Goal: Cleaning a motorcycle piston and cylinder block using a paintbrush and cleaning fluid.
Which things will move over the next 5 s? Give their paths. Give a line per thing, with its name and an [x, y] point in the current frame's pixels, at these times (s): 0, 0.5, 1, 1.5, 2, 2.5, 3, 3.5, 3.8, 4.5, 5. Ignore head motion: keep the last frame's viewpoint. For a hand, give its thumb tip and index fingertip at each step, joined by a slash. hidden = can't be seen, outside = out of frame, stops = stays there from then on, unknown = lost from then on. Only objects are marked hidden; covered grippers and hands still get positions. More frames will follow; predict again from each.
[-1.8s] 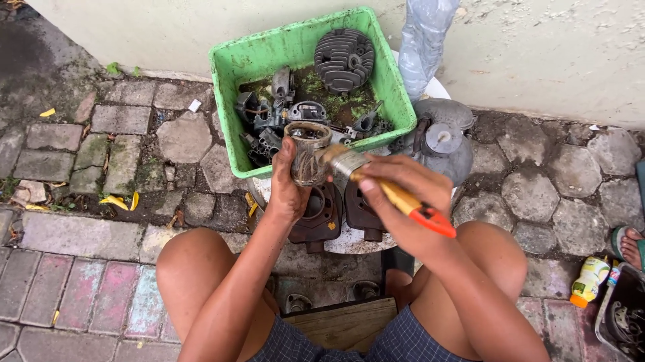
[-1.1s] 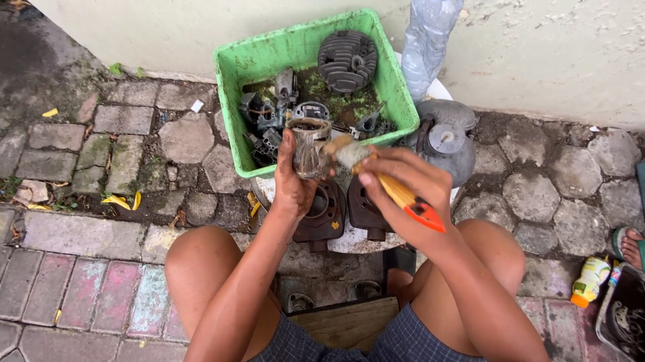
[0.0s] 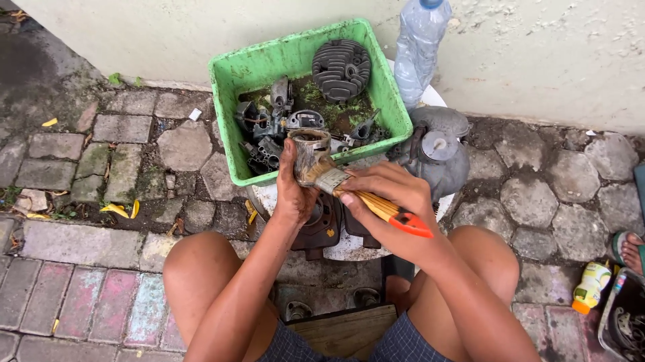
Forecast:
silver metal piston: [309, 155] [304, 153] [303, 153] [307, 155] [308, 157] [305, 165] [319, 179] [316, 195] [317, 191] [303, 185] [300, 187]
paintbrush with orange-tipped wooden handle: [369, 200] [377, 186] [370, 195] [375, 179] [379, 169] [385, 181] [396, 214] [366, 263] [371, 247] [363, 248] [365, 225]
left hand: [285, 140]/[312, 140] [282, 142]/[301, 143] [278, 139]/[310, 139] [281, 143]/[309, 142] [295, 145]/[316, 144] [274, 140]/[324, 151] [293, 153]/[324, 144] [310, 174]/[333, 177] [292, 178]/[302, 181] [319, 174]/[321, 161] [313, 172]/[316, 160]
right hand: [346, 194]/[342, 191] [353, 180]/[349, 177] [348, 193]/[342, 189] [353, 173]/[351, 169] [358, 164]/[358, 160] [363, 173]/[363, 169] [378, 205]/[372, 199] [344, 265]/[336, 260] [352, 247]/[342, 238] [342, 249]/[332, 246] [351, 221]/[340, 216]

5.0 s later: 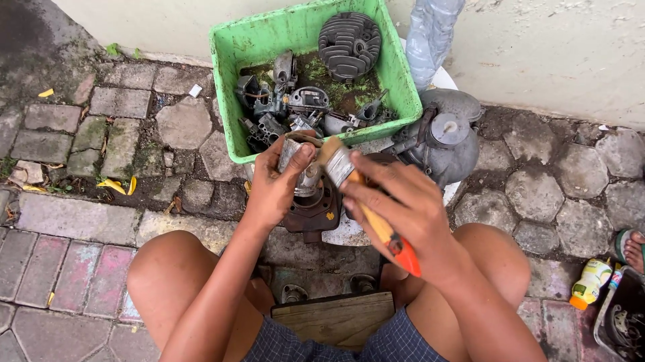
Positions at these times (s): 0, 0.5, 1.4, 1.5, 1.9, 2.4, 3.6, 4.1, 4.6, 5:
silver metal piston: [301, 163] [306, 164] [319, 163] [320, 162] [311, 163] [299, 155] [306, 160] [321, 167] [323, 175] [312, 166]
paintbrush with orange-tipped wooden handle: [369, 205] [364, 199] [370, 182] [368, 196] [375, 181] [378, 174] [396, 183] [397, 189] [389, 219] [390, 201]
left hand: [317, 147]/[320, 136] [307, 147]/[305, 150] [299, 130]/[311, 154] [312, 130]/[326, 156] [308, 139]/[317, 148] [299, 134]/[302, 123] [283, 133]/[325, 144] [311, 133]/[317, 160] [321, 145]/[342, 161] [300, 133]/[323, 147]
right hand: [354, 200]/[343, 194] [352, 194]/[343, 189] [349, 180]/[342, 176] [340, 193]/[336, 192] [352, 178]/[345, 176] [349, 166]/[344, 165] [369, 179]/[366, 174] [375, 185]/[370, 177] [361, 217]/[353, 215] [364, 198]/[361, 189]

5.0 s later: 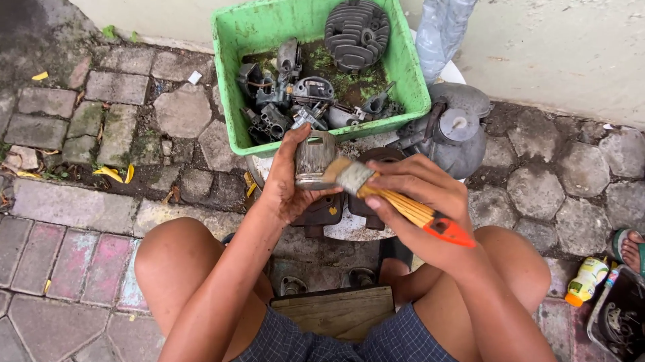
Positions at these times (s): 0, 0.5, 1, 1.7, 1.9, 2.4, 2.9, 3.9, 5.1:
silver metal piston: [315, 161] [311, 156] [301, 150] [301, 136] [306, 142] [304, 138] [306, 138] [305, 153] [315, 161]
paintbrush with orange-tipped wooden handle: [398, 200] [375, 205] [345, 219] [351, 207] [343, 217] [375, 186] [362, 209] [400, 188] [423, 173]
left hand: [304, 127]/[327, 141] [294, 124]/[325, 142] [273, 123]/[316, 137] [294, 118]/[305, 121] [299, 124]/[316, 135] [287, 115]/[296, 122] [302, 125]/[309, 125] [311, 159]/[323, 121] [306, 142]/[339, 142]
right hand: [370, 196]/[368, 188] [353, 204]/[346, 198] [328, 216]/[321, 210] [340, 204]/[332, 200] [326, 213]/[320, 210] [360, 178]/[351, 173] [344, 204]/[340, 197] [378, 177]/[372, 169] [406, 167]/[397, 161]

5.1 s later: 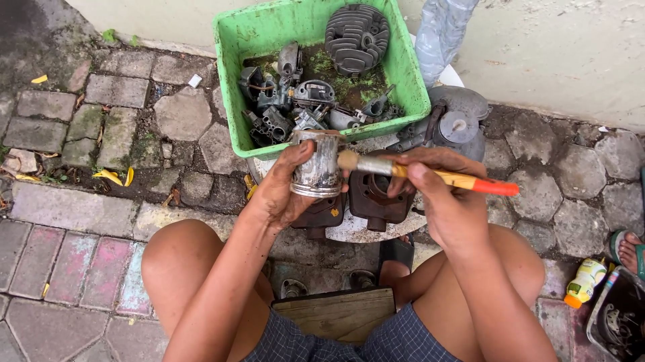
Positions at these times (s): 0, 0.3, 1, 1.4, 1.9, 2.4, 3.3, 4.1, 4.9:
silver metal piston: [317, 163] [324, 162] [330, 164] [329, 158] [319, 155] [309, 147] [301, 142] [295, 130] [310, 142]
paintbrush with orange-tipped wooden handle: [425, 174] [425, 176] [425, 181] [432, 165] [419, 180] [392, 180] [404, 177] [369, 196] [376, 202]
left hand: [309, 144]/[342, 143] [317, 137]/[336, 141] [315, 137]/[344, 140] [322, 138]/[338, 136] [302, 128]/[320, 134] [290, 115]/[300, 123] [264, 108]/[291, 121] [266, 103]/[283, 109] [280, 104]/[300, 111]
right hand: [409, 168]/[399, 163] [399, 173]/[397, 168] [399, 173]/[399, 169] [407, 152]/[407, 147] [394, 172]/[393, 166] [367, 173]/[368, 165] [392, 173]/[389, 162] [343, 192]/[336, 186] [364, 198]/[356, 194]

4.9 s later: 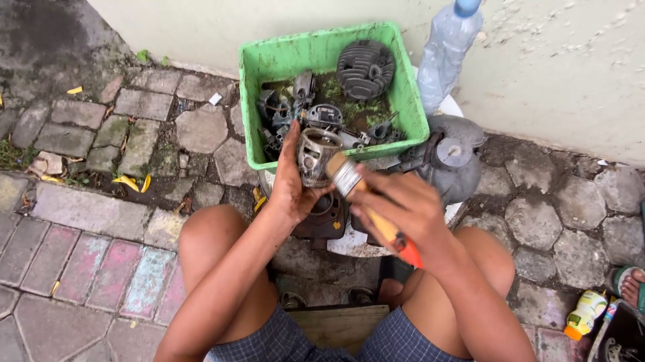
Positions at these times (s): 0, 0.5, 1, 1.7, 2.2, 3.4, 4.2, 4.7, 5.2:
silver metal piston: [317, 157] [315, 158] [314, 175] [313, 177] [317, 172] [332, 166] [331, 169] [333, 173] [338, 172]
paintbrush with orange-tipped wooden handle: [374, 211] [377, 218] [377, 239] [401, 206] [396, 205] [424, 182] [427, 186] [423, 185] [432, 180]
left hand: [294, 122]/[310, 130] [293, 127]/[311, 129] [294, 136]/[312, 141] [289, 135]/[337, 167] [298, 134]/[325, 151] [332, 144]/[355, 152] [322, 148]/[353, 159] [324, 141]/[350, 153] [321, 142]/[357, 157]
right hand: [363, 207]/[356, 204] [360, 221]/[352, 213] [355, 243]/[347, 236] [381, 201]/[377, 194] [375, 203]/[371, 197] [400, 176]/[401, 175] [404, 181]/[400, 180] [402, 178]/[399, 174] [409, 169]/[407, 167]

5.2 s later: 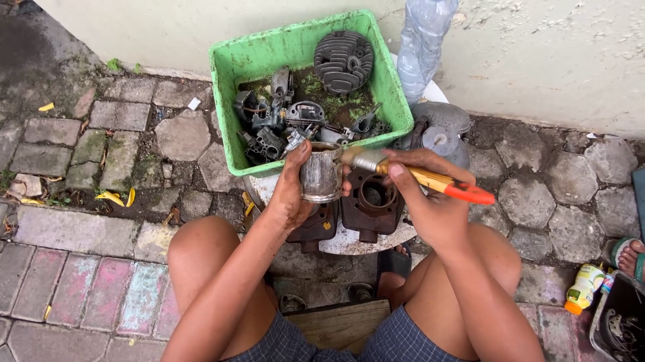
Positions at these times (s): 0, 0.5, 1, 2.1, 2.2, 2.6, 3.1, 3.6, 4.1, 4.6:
silver metal piston: [321, 172] [323, 170] [326, 163] [318, 209] [317, 208] [318, 213] stops
paintbrush with orange-tipped wooden handle: [417, 175] [416, 172] [421, 169] [372, 227] [380, 212] [369, 221] [381, 217] [381, 228] [386, 216] [386, 206]
left hand: [301, 142]/[341, 154] [306, 140]/[341, 153] [331, 151]/[340, 150] [330, 234]/[320, 189] [329, 240]/[319, 191] [322, 242]/[320, 196] [328, 243]/[324, 191] stops
right hand: [393, 165]/[390, 162] [394, 163]/[393, 160] [398, 167]/[393, 157] [343, 235]/[334, 220] [349, 217]/[344, 203] [342, 221]/[332, 213] [353, 221]/[347, 225] [350, 230]/[356, 242] [363, 218]/[361, 225] [361, 204]/[355, 204]

